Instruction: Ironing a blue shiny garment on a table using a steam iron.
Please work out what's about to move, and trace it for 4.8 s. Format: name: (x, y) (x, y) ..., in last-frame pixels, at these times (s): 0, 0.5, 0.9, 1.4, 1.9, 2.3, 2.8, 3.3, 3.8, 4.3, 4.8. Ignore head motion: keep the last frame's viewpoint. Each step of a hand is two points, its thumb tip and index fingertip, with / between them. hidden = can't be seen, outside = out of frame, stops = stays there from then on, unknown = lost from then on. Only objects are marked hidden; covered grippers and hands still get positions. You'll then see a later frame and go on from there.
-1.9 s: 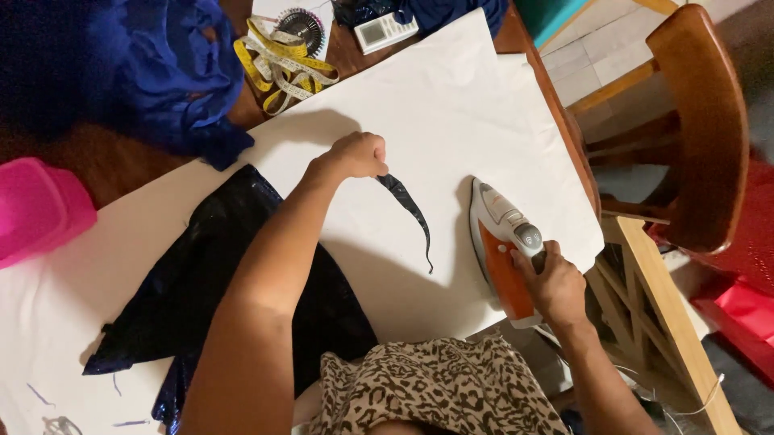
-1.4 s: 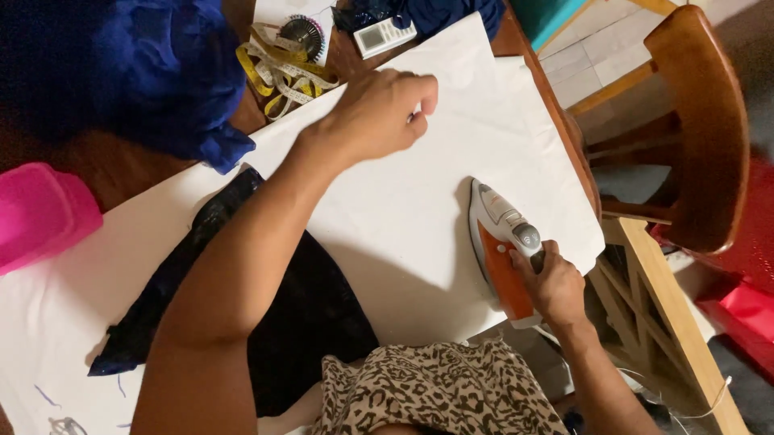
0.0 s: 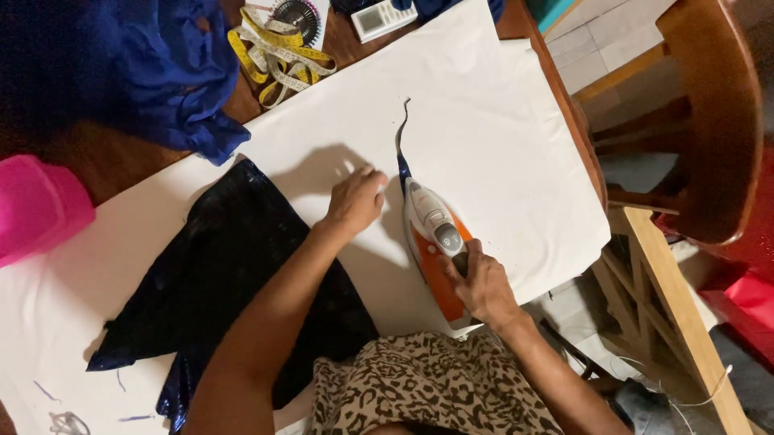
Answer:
orange and white steam iron: (438, 248) (431, 236) (427, 220) (416, 193) (401, 164) (395, 156) (397, 157) (404, 186) (430, 269) stops
thin shiny blue fabric strip: (404, 173) (401, 162) (395, 137) (377, 117) (399, 203) stops
left hand: (383, 198)/(387, 188) (391, 157)/(395, 157) (382, 138)/(383, 138) (363, 107)/(367, 102) (333, 230)/(310, 168) stops
right hand: (442, 268)/(457, 266) (431, 251)/(448, 252) (425, 231)/(444, 233) (414, 198)/(438, 201) (405, 161)/(428, 159) (399, 147)/(419, 144) (399, 148)/(422, 144) (409, 182)/(429, 176) (432, 273)/(453, 273) stops

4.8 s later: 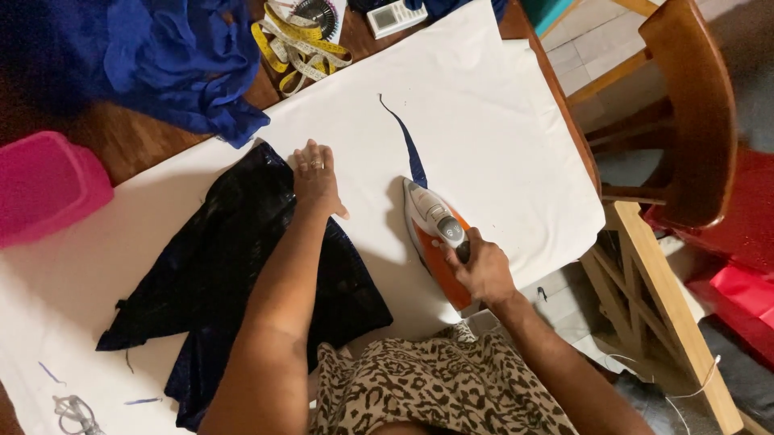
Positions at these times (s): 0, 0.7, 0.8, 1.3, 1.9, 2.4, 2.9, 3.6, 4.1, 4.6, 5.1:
orange and white steam iron: (440, 244) (440, 244) (440, 243) (437, 269) (427, 189) (458, 158) (533, 192) (534, 189) (535, 187) (491, 225) (418, 283)
thin shiny blue fabric strip: (417, 169) (417, 169) (417, 169) (417, 169) (417, 169) (417, 169) (427, 182) (470, 124) (434, 80) stops
left hand: (344, 215)/(324, 150) (344, 214)/(325, 149) (344, 215)/(324, 149) (344, 217)/(324, 151) (345, 214)/(326, 150) (342, 200)/(332, 154) (415, 179)/(423, 176) (465, 123)/(466, 122) (394, 89)/(395, 56) (316, 235)/(313, 219) (352, 267)/(343, 238)
right hand: (444, 251)/(460, 248) (444, 250)/(460, 248) (444, 251)/(459, 249) (441, 286)/(451, 278) (419, 183)/(440, 193) (460, 148)/(483, 153) (539, 188)/(561, 195) (541, 187)/(560, 195) (542, 186)/(562, 197) (499, 224)/(517, 230) (416, 297)/(437, 292)

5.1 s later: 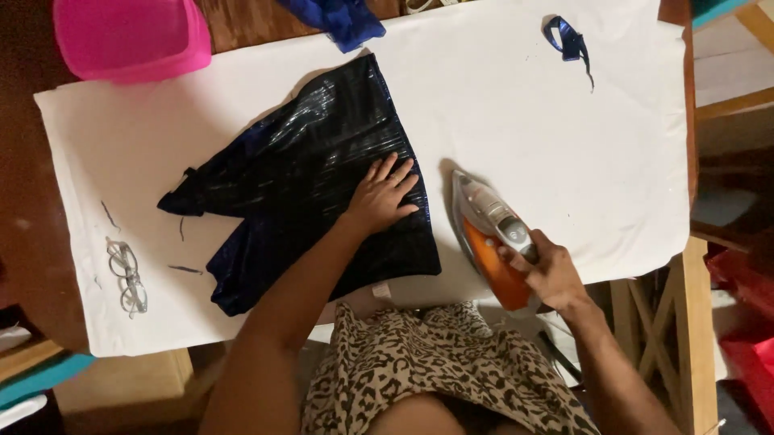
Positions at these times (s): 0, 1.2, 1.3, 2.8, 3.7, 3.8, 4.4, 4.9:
orange and white steam iron: (493, 239) (428, 184) (430, 190) (395, 121) (400, 126) (398, 123) (387, 111) (418, 177)
dark shiny blue garment: (314, 187) (334, 182) (332, 181) (301, 159) (301, 144) (301, 144) (295, 167) (293, 180)
crumpled royal blue cloth: (336, 17) (336, 17) (336, 17) (336, 17) outside outside (267, 18) (267, 18)
left hand: (415, 210)/(414, 179) (370, 67)/(365, 61) (369, 62)/(364, 58) (330, 92)/(327, 84) outside outside (278, 136)/(265, 137) (250, 131)/(239, 129)
right hand: (490, 251)/(508, 254) (430, 196)/(454, 200) (429, 194)/(452, 197) (391, 109)/(422, 116) (398, 126)/(410, 118) (391, 112)/(424, 119) (386, 97)/(412, 98) (409, 164)/(436, 166)

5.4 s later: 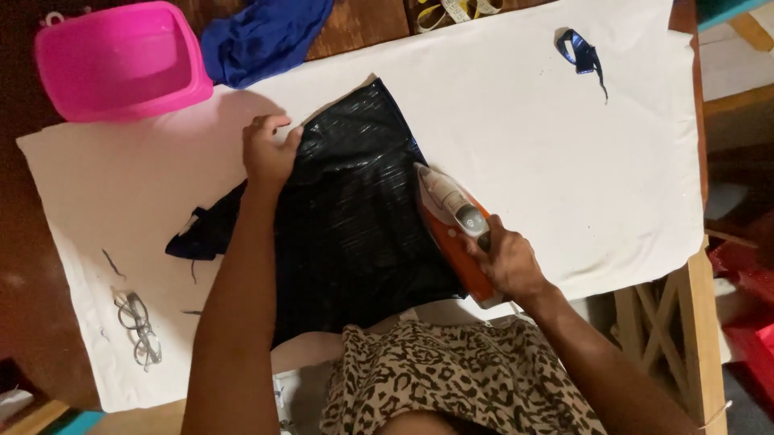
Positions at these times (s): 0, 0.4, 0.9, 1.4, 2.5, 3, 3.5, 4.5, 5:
orange and white steam iron: (460, 232) (451, 216) (448, 213) (483, 250) (508, 279) (482, 237) (454, 206) (461, 202) (533, 198)
dark shiny blue garment: (333, 217) (355, 210) (358, 200) (357, 204) (359, 203) (358, 205) (353, 210) (349, 210) (346, 215)
left hand: (301, 126)/(288, 120) (384, 88)/(375, 82) (382, 79)/(376, 78) (384, 81)/(377, 77) (384, 80)/(376, 76) (383, 81)/(375, 75) (379, 81)/(370, 75) (380, 78)/(371, 73) (407, 124)/(410, 110)
right hand: (462, 235)/(483, 234) (452, 216)/(478, 217) (453, 219)/(474, 215) (488, 269)/(496, 249) (513, 300)/(507, 262) (487, 251)/(500, 237) (453, 206)/(472, 206) (469, 201)/(484, 189) (542, 194)/(569, 202)

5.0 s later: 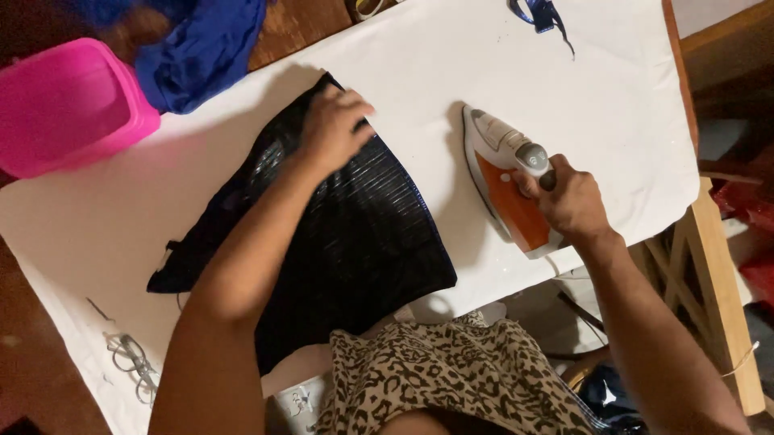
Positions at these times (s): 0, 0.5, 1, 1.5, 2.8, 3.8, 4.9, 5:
orange and white steam iron: (510, 179) (508, 178) (514, 177) (514, 177) (514, 177) (514, 177) (455, 219) (451, 211)
dark shiny blue garment: (321, 230) (336, 239) (336, 240) (305, 270) (82, 350) (338, 221) (338, 213) (339, 211)
left hand: (366, 125)/(366, 109) (407, 178)/(409, 170) (403, 177)/(396, 178) (361, 230)/(361, 226) unknown
right hand: (516, 175)/(547, 178) (517, 172)/(550, 159) (475, 213)/(483, 196) (394, 249)/(395, 216) (414, 402)/(406, 391) (511, 265)/(509, 254) (455, 222)/(471, 214) (451, 214)/(465, 209)

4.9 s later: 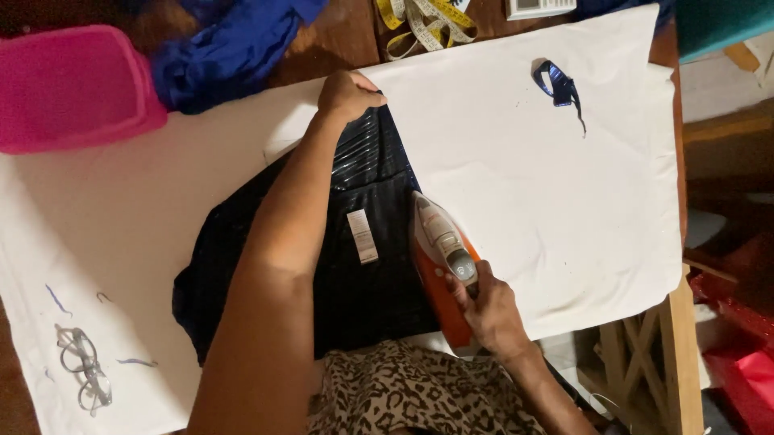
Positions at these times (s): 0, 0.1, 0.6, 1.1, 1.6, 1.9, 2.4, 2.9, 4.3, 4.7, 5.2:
orange and white steam iron: (447, 268) (445, 260) (438, 242) (436, 239) (430, 221) (423, 203) (418, 194) (418, 194) (458, 266) (455, 316) (450, 288)
right hand: (449, 279)/(465, 272) (447, 271)/(461, 266) (439, 243)/(458, 244) (438, 240)/(456, 239) (428, 217)/(448, 218) (422, 198)/(443, 197) (415, 187)/(439, 184) (415, 188)/(439, 186) (466, 280)/(469, 276) (459, 334)/(470, 335) (452, 298)/(470, 304)

